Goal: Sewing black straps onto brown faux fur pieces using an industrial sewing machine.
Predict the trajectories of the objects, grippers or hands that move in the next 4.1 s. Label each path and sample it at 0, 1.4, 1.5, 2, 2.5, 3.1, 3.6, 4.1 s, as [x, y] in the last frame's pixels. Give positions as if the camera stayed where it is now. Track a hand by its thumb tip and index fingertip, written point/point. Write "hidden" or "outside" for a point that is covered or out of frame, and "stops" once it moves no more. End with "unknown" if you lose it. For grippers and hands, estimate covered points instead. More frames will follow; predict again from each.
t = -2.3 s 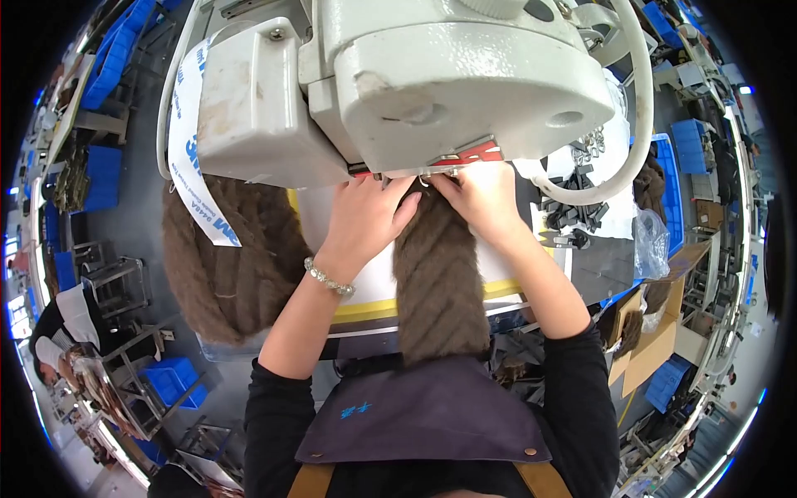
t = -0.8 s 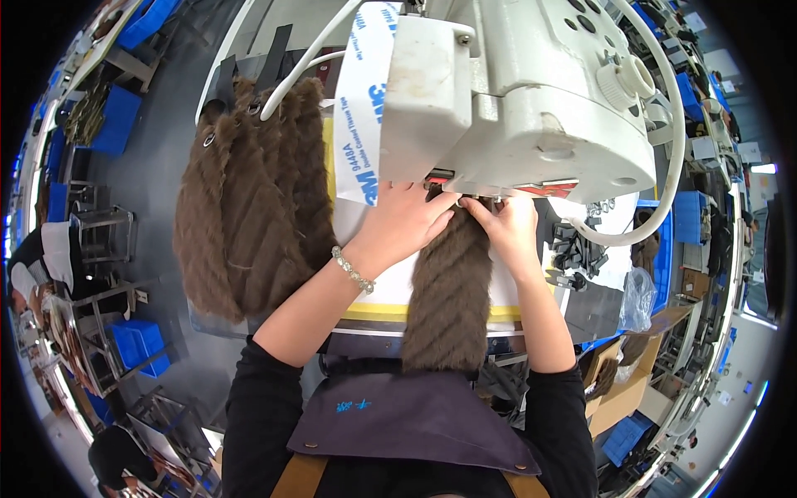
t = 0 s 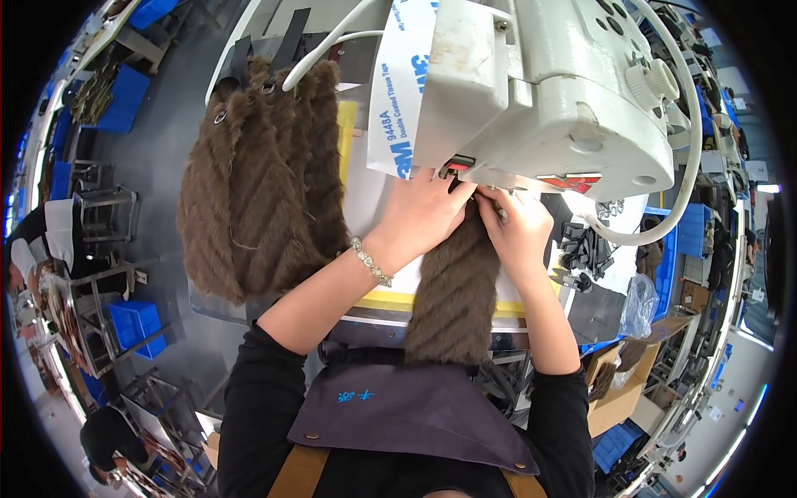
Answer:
left hand: [456, 203]/[466, 183] [461, 205]/[472, 180] [462, 204]/[473, 181] [456, 203]/[462, 186] [452, 207]/[459, 184] [450, 204]/[454, 184] [446, 207]/[455, 182] [438, 200]/[440, 176]
right hand: [484, 197]/[486, 190] [482, 186]/[492, 181] [482, 190]/[492, 184] [478, 232]/[478, 190] [477, 227]/[475, 189] [475, 222]/[473, 190] [476, 216]/[475, 186] [467, 211]/[469, 181]

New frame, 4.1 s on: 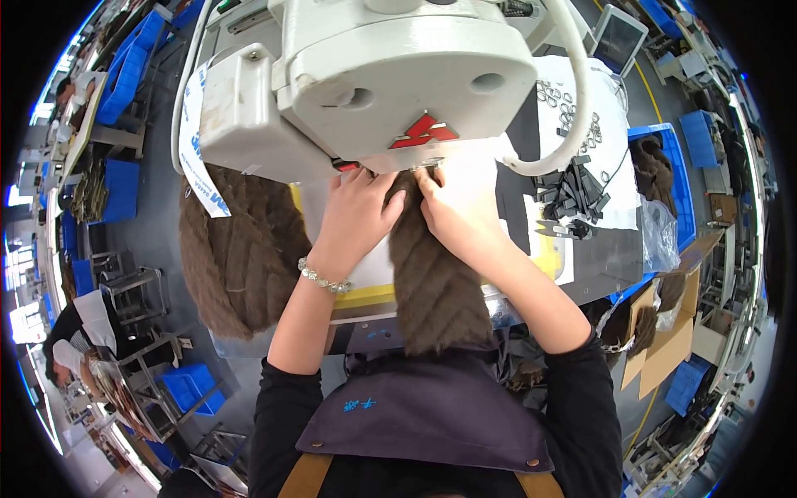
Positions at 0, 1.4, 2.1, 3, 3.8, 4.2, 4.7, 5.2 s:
brown faux fur piece with black strap and metal ring: [435, 270] [445, 278] [448, 304] [445, 317] [430, 330] [418, 337] [415, 345] [430, 331]
left hand: [397, 197]/[392, 174] [421, 289]/[414, 241] [447, 302]/[429, 230] [417, 277]/[400, 226] [405, 282]/[382, 223] [346, 341]/[288, 294] [348, 341]/[302, 302] [405, 298]/[392, 258]
right hand: [430, 197]/[421, 168] [468, 263]/[467, 216] [454, 257]/[458, 259] [466, 266]/[452, 274] [447, 288]/[449, 284] [445, 308]/[454, 325] [434, 318]/[447, 316] [422, 326]/[448, 299]

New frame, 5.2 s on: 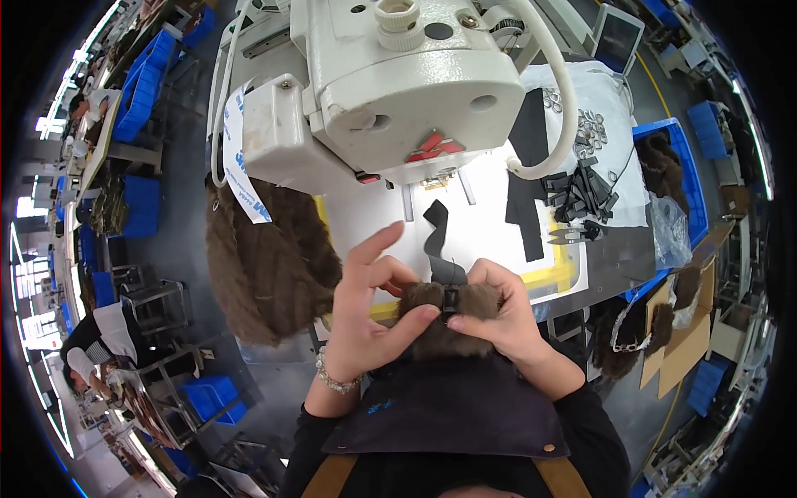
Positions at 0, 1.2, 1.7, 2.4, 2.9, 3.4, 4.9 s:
brown faux fur piece with black strap and metal ring: [448, 329] [453, 321] [388, 316] [227, 262] [254, 256] stops
left hand: [425, 300]/[412, 262] [430, 291]/[410, 224] [305, 277]/[280, 235] [150, 152]/[129, 130] [218, 191]/[176, 158] [395, 261]/[394, 244] [526, 235]/[539, 223]
right hand: [442, 326]/[465, 300] [475, 281]/[467, 287] [434, 322]/[438, 300] [286, 315]/[279, 300] [326, 325]/[315, 280] [430, 321]/[416, 308] [539, 244]/[546, 214]

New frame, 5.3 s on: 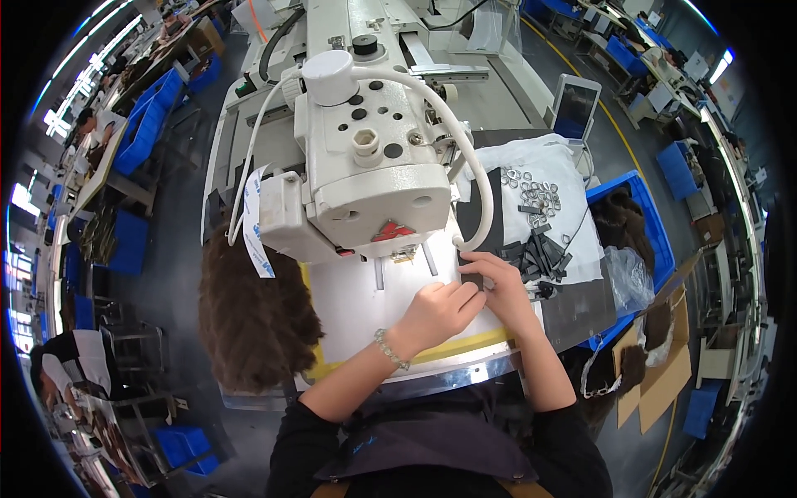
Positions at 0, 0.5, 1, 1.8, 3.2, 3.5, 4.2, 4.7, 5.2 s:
black strap: [471, 273] [434, 273] [409, 258] [405, 262] hidden hidden hidden hidden hidden
left hand: [466, 303]/[475, 296] [439, 311]/[448, 303] [414, 283]/[421, 273] [423, 310]/[422, 279] [430, 308]/[421, 267] unknown
right hand: [478, 284]/[465, 266] [445, 267]/[428, 256] [449, 256]/[437, 241] [447, 259]/[440, 248] [446, 258]/[445, 244] stops

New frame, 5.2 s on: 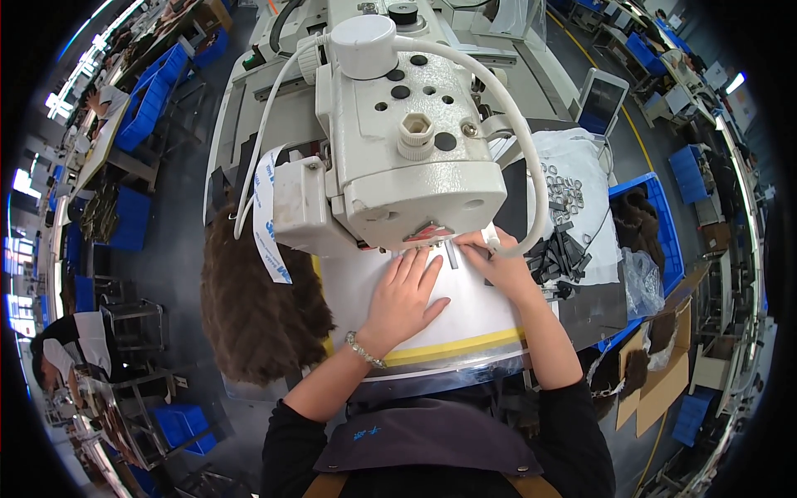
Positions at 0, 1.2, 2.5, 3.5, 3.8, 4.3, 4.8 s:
brown faux fur piece: hidden hidden [672, 362] [522, 364] [552, 347] [489, 354] [445, 344]
left hand: [445, 300]/[438, 259] [446, 324]/[454, 313] [472, 360]/[488, 343] [507, 377]/[536, 345] [501, 395]/[539, 375] [454, 339]/[472, 310] [416, 323]/[437, 308]
right hand: [460, 248]/[458, 235] [681, 349]/[687, 342] [669, 396]/[679, 388] [551, 342]/[561, 325] [566, 340]/[577, 322] [496, 363]/[495, 351] [466, 347]/[449, 329]

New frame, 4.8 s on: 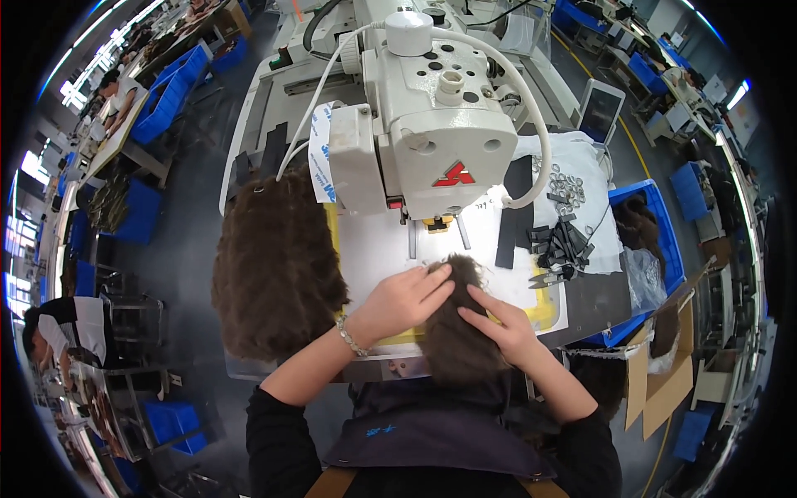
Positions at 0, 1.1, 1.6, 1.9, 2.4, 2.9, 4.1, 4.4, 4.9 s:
left hand: [431, 302]/[452, 286] [430, 324]/[441, 318] [430, 324]/[442, 317] [431, 324]/[441, 317] [432, 322]/[442, 316] [430, 322]/[436, 320] [443, 307]/[464, 277] [442, 311]/[457, 292] [435, 322]/[451, 307]
right hand: [479, 329]/[463, 308] [481, 321]/[476, 317] [475, 299]/[440, 259] [466, 309]/[436, 270] [463, 307]/[439, 281] [460, 316]/[437, 296] [466, 333]/[445, 311] [463, 319]/[449, 287] [461, 309]/[441, 279]

